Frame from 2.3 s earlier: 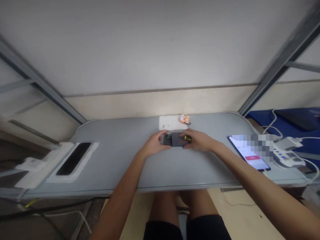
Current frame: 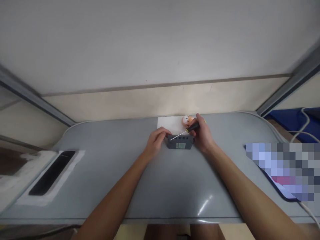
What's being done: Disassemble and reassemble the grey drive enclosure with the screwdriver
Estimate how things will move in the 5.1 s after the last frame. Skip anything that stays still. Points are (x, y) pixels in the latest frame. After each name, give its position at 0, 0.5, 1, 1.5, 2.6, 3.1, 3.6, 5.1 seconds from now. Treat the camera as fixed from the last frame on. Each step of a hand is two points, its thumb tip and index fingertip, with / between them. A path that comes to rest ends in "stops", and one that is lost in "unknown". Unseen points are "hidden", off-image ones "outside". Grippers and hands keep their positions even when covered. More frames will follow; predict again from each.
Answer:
black and yellow screwdriver: (188, 130) (189, 130) (189, 130) (189, 129) (189, 130) (190, 128) (190, 127) (205, 128)
right hand: (198, 113)/(193, 125) (198, 113)/(194, 126) (198, 113)/(193, 126) (198, 113)/(193, 126) (197, 114)/(193, 126) (199, 113)/(194, 124) (200, 114)/(194, 124) (219, 122)/(211, 128)

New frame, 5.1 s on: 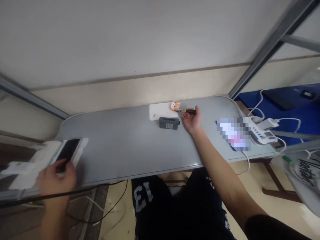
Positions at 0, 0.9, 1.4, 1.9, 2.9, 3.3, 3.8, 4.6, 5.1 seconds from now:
black and yellow screwdriver: (186, 111) (186, 111) (186, 111) (186, 111) (187, 111) (187, 111) (187, 111) (189, 112) (192, 117)
right hand: (196, 105)/(190, 110) (196, 106)/(191, 110) (196, 106)/(191, 111) (195, 106)/(191, 110) (196, 107)/(191, 111) (197, 106)/(191, 110) (197, 106)/(192, 111) (198, 108)/(193, 112) (202, 113)/(196, 117)

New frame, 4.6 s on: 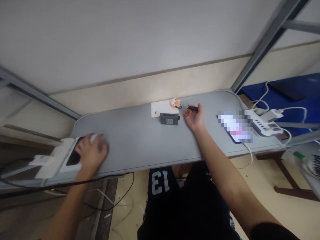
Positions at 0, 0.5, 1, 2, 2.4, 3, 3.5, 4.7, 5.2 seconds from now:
black and yellow screwdriver: (189, 107) (193, 111) (191, 112) (189, 112) (190, 110) (191, 111) (192, 111) (190, 117) (191, 116)
left hand: (104, 142)/(102, 135) (139, 134)/(141, 128) (135, 135)/(139, 132) (144, 131)/(148, 127) (145, 131)/(148, 127) (145, 130)/(148, 127) (145, 130)/(148, 127) (143, 134)/(147, 132) (157, 127)/(158, 119)
right hand: (199, 103)/(193, 107) (203, 108)/(196, 112) (201, 108)/(196, 112) (199, 107)/(194, 111) (200, 107)/(195, 111) (202, 109)/(196, 112) (203, 109)/(197, 113) (200, 113)/(195, 117) (199, 113)/(195, 116)

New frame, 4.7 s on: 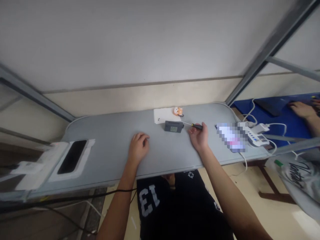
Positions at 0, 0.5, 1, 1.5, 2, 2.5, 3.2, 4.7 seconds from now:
grey drive enclosure: (174, 127) (174, 127) (169, 129) (167, 131) (167, 130) (168, 129) (165, 127) (165, 126)
black and yellow screwdriver: (194, 125) (194, 125) (182, 118) (172, 117) (171, 117) (178, 116) (182, 119) (182, 119)
tiny black screw: (159, 119) (159, 119) (159, 119) (159, 119) (158, 118) (163, 117) (171, 126) hidden
left hand: (146, 139)/(150, 138) (161, 133)/(163, 125) (163, 135)/(166, 127) (165, 132)/(168, 128) (167, 130)/(167, 128) (167, 130)/(169, 128) (164, 127)/(167, 124) (166, 127)/(169, 126)
right hand: (203, 122)/(199, 126) (201, 122)/(198, 125) (191, 113)/(188, 117) (174, 114)/(173, 117) (173, 114)/(171, 117) (186, 109)/(181, 115) (189, 110)/(187, 115) (188, 111)/(185, 116)

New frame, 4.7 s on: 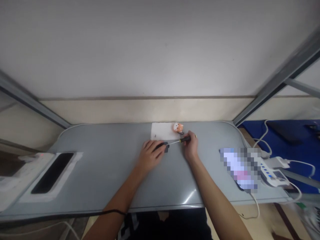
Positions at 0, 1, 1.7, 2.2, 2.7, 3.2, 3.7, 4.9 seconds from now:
grey drive enclosure: (161, 147) (161, 148) (161, 148) (163, 150) (167, 152) (167, 151) (168, 149) (165, 151)
black and yellow screwdriver: (182, 140) (168, 136) (170, 136) (172, 136) (180, 132) (184, 131) (182, 132) (174, 141)
left hand: (162, 148)/(166, 147) (161, 150)/(166, 147) (160, 152)/(167, 148) (161, 152)/(168, 149) (159, 149)/(159, 145) (161, 149)/(160, 145) (166, 155)/(164, 148) (155, 143)/(158, 142)
right hand: (189, 131)/(186, 136) (171, 136)/(169, 136) (174, 132)/(172, 136) (176, 132)/(173, 135) (186, 129)/(181, 131) (192, 128)/(188, 130) (191, 130)/(188, 131) (183, 132)/(179, 137)

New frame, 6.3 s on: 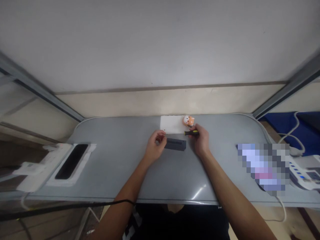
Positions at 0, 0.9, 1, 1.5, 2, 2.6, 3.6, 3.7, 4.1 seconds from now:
grey drive enclosure: (174, 144) (169, 139) (170, 139) (168, 140) (172, 139) (172, 139) stops
black and yellow screwdriver: (186, 133) (190, 132) (193, 131) (190, 133) (191, 133) (192, 134) (204, 127) stops
tiny black screw: (165, 130) (175, 133) (178, 132) (176, 134) hidden hidden hidden hidden hidden
left hand: (166, 137)/(166, 135) (165, 139)/(169, 136) (167, 139)/(171, 136) (165, 139)/(170, 135) (171, 139)/(178, 132) (168, 139)/(176, 135) (172, 138)/(177, 135) (168, 133)/(173, 134) (159, 127)/(165, 132)
right hand: (196, 124)/(191, 130) (202, 123)/(195, 128) (203, 123)/(197, 129) (201, 124)/(195, 129) (201, 123)/(195, 129) (201, 124)/(197, 129) (211, 123)/(211, 127) stops

